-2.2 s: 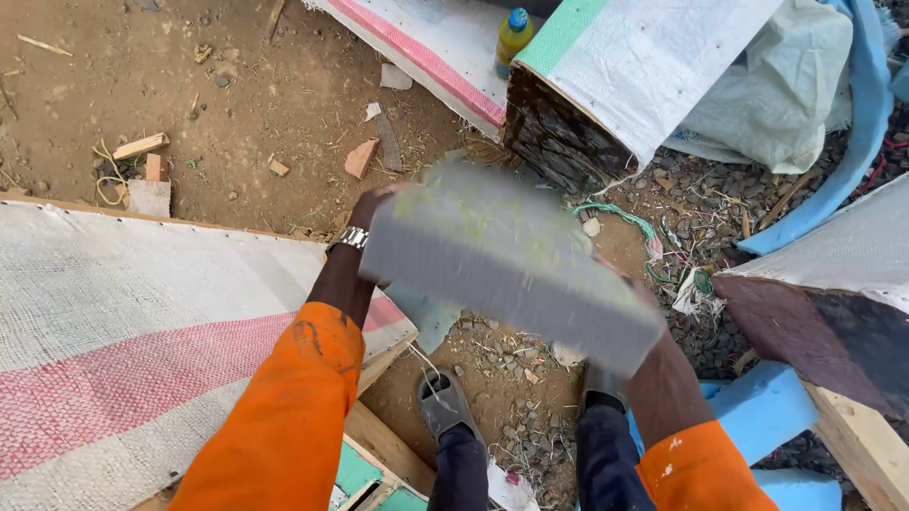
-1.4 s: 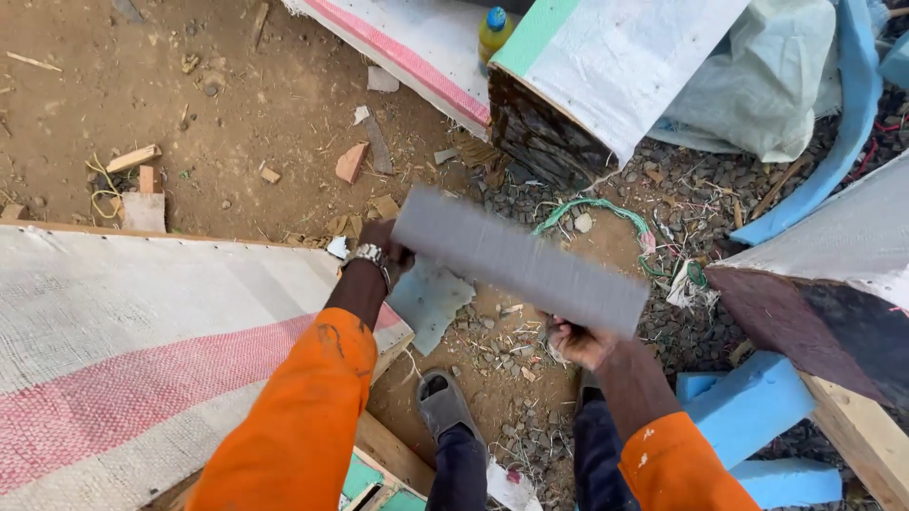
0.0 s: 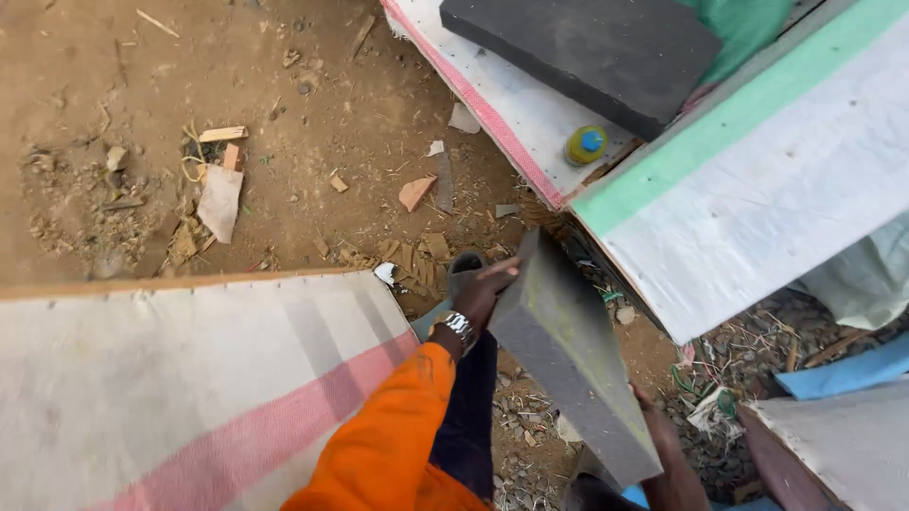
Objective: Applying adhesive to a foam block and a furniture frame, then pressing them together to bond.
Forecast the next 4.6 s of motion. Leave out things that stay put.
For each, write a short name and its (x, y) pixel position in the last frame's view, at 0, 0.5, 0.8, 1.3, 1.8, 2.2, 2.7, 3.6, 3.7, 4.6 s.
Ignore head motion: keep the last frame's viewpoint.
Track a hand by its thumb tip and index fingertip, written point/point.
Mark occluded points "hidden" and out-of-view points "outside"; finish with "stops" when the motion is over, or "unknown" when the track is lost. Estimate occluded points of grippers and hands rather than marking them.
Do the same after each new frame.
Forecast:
short gray foam block: (571, 355) (566, 303) (588, 303) (595, 308) (600, 303) (600, 301) (596, 296) (578, 286) (581, 284) (592, 280)
left hand: (514, 279)/(516, 267) (525, 236)/(528, 231) (536, 232)/(536, 226) (536, 230)/(537, 226) (540, 234)/(542, 230) (542, 238)/(542, 230) (534, 231)/(540, 223) (558, 245)/(544, 202) (562, 244)/(546, 202) (581, 234)/(551, 197)

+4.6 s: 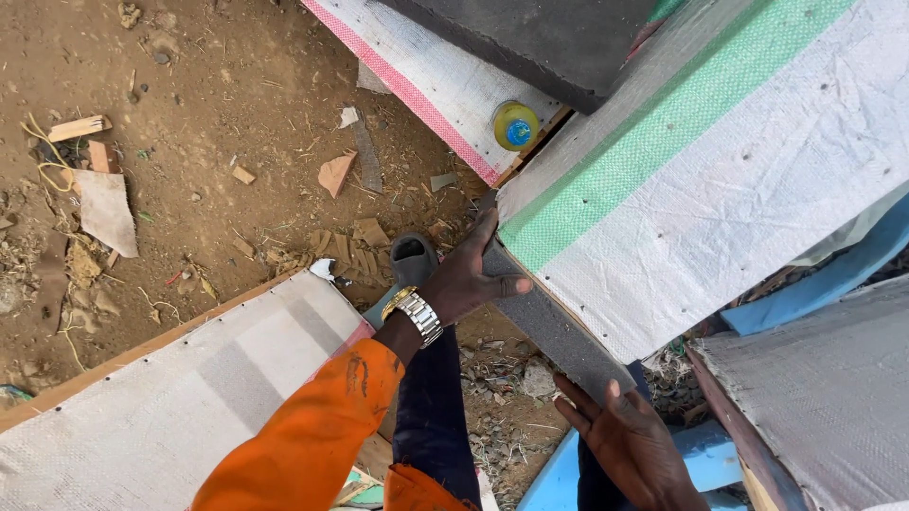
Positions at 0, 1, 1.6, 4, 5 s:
short gray foam block: (547, 319) (522, 300) (522, 282) (527, 305) (543, 298)
left hand: (528, 283)/(494, 208) (449, 225)/(446, 209) (453, 214)/(452, 238) (468, 192)/(481, 209) (581, 293)/(583, 272)
right hand: (612, 382)/(599, 368) (618, 349)/(602, 366) (571, 102)/(579, 99) (537, 94)/(576, 123) (513, 321)/(492, 295)

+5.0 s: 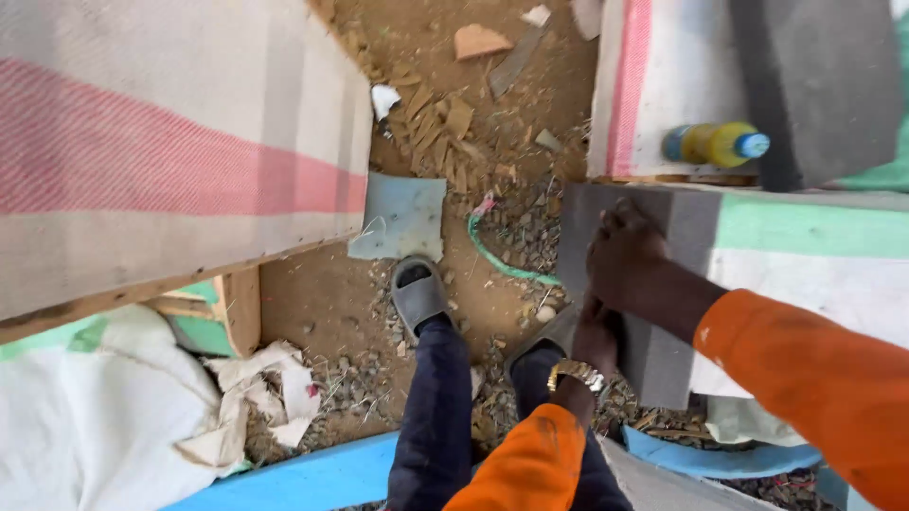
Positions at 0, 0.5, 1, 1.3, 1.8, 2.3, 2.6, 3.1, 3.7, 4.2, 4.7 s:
short gray foam block: (639, 284) (607, 290) (612, 293) (611, 298) (694, 304) (739, 324) (837, 409) (760, 372) (737, 348) (755, 357) (764, 352)
left hand: (613, 317)/(620, 304) (588, 331)/(576, 324) (584, 316)/(591, 332) (581, 318)/(591, 337) (550, 262)/(554, 266) (626, 305)/(623, 330) (721, 338)/(687, 330) (728, 389)/(668, 371) (687, 363)/(624, 401) (670, 326)/(635, 304) (793, 201)/(734, 189)
right hand: (601, 280)/(596, 247) (523, 272)/(518, 247) (568, 200)/(561, 154) (597, 236)/(607, 230) (743, 204)/(741, 155) (860, 444)/(846, 419) (542, 402)/(526, 395) (629, 370)/(611, 344) (598, 341)/(597, 325) (627, 384)/(622, 366) outside

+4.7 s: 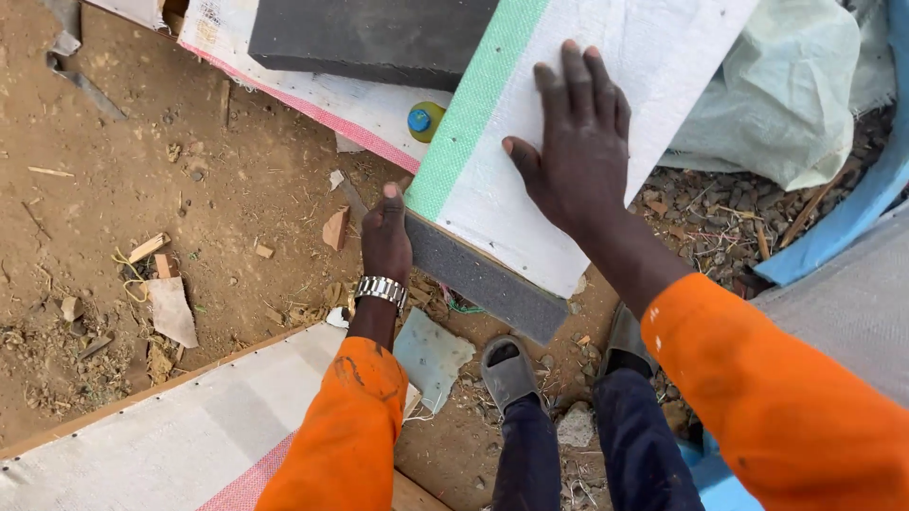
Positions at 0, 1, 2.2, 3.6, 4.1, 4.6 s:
short gray foam block: (476, 277) (480, 277) (484, 276) (469, 266) (432, 237) (446, 243)
left hand: (386, 188)/(413, 179) (367, 210)/(409, 200) (434, 310)/(480, 288) (366, 206)/(384, 205) (405, 169)/(411, 170) (408, 172)/(408, 175)
right hand: (504, 136)/(546, 69) (471, 130)/(510, 54) (468, 122)/(511, 47) (472, 120)/(507, 35) (464, 117)/(498, 33) (471, 116)/(499, 32)

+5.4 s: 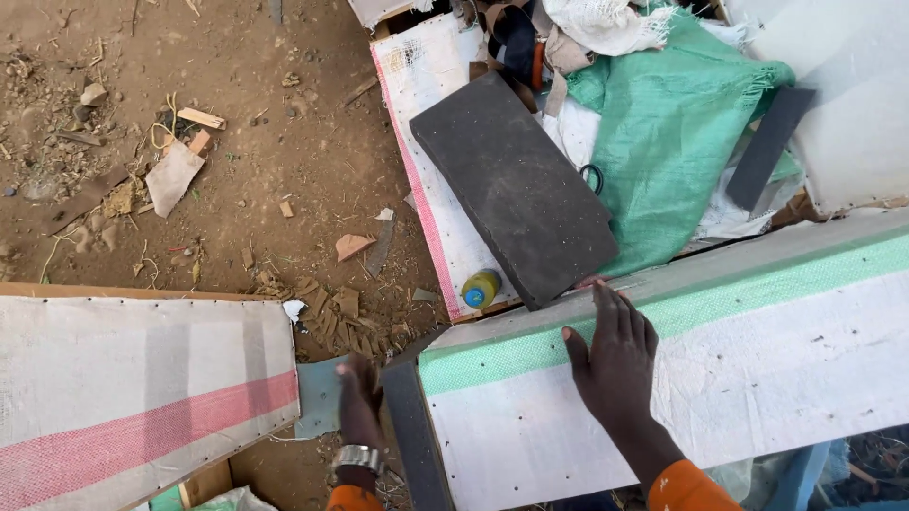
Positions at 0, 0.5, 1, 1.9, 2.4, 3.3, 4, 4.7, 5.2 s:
short gray foam block: (413, 430) (410, 404) (386, 441) stops
long dark gray foam block: (513, 187) (513, 187) (513, 187) (500, 158) (409, 220) (250, 349) (121, 269) (407, 311) (478, 344)
yellow glue bottle with blue cap: (481, 290) (481, 290) (481, 290) (481, 290) (481, 290) (477, 294) (431, 218) (468, 256) (500, 280)
left hand: (346, 372)/(362, 351) (388, 352)/(393, 339) (410, 264)/(410, 246) (496, 170)/(473, 180) (349, 220)/(359, 226) (182, 396)/(191, 363) (233, 363)/(211, 350) (408, 409)/(405, 358) (371, 445)/(388, 455)
right hand: (565, 329)/(596, 285) (554, 281)/(568, 275) (554, 277)/(567, 283) (557, 273)/(568, 278) (555, 279)/(568, 284) (446, 268)/(484, 267) (389, 241)/(396, 210) (424, 277)/(432, 237) (480, 283)/(479, 263)

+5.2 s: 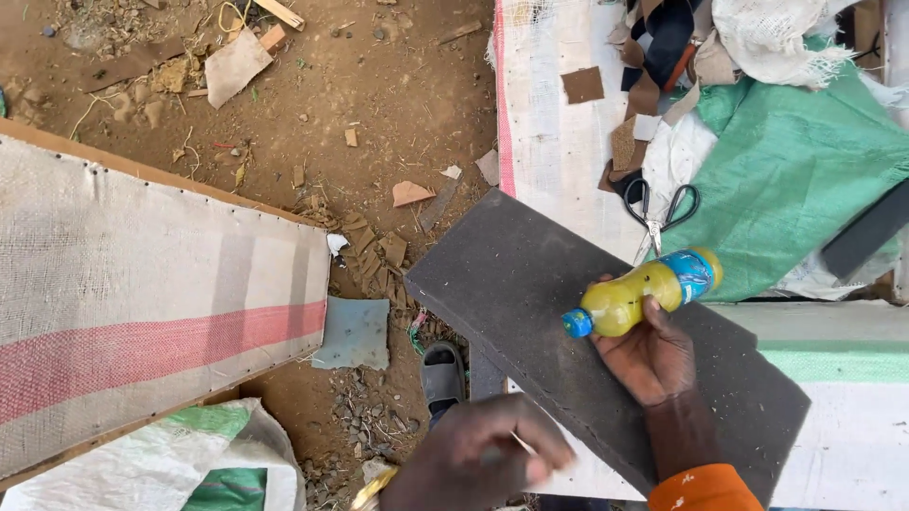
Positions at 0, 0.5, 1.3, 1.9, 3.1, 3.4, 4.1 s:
long dark gray foam block: (604, 348) (604, 348) (615, 351) (549, 288) (493, 248) (517, 240) (552, 307)
yellow glue bottle with blue cap: (643, 294) (645, 297) (691, 297) (706, 252) (797, 384) (801, 377) (673, 327)
right hand: (649, 299)/(634, 275) (643, 311)/(628, 282) (696, 312)/(670, 270) (707, 261)/(693, 225) (802, 400)/(769, 354) (813, 393)/(776, 345) (682, 340)/(652, 299)

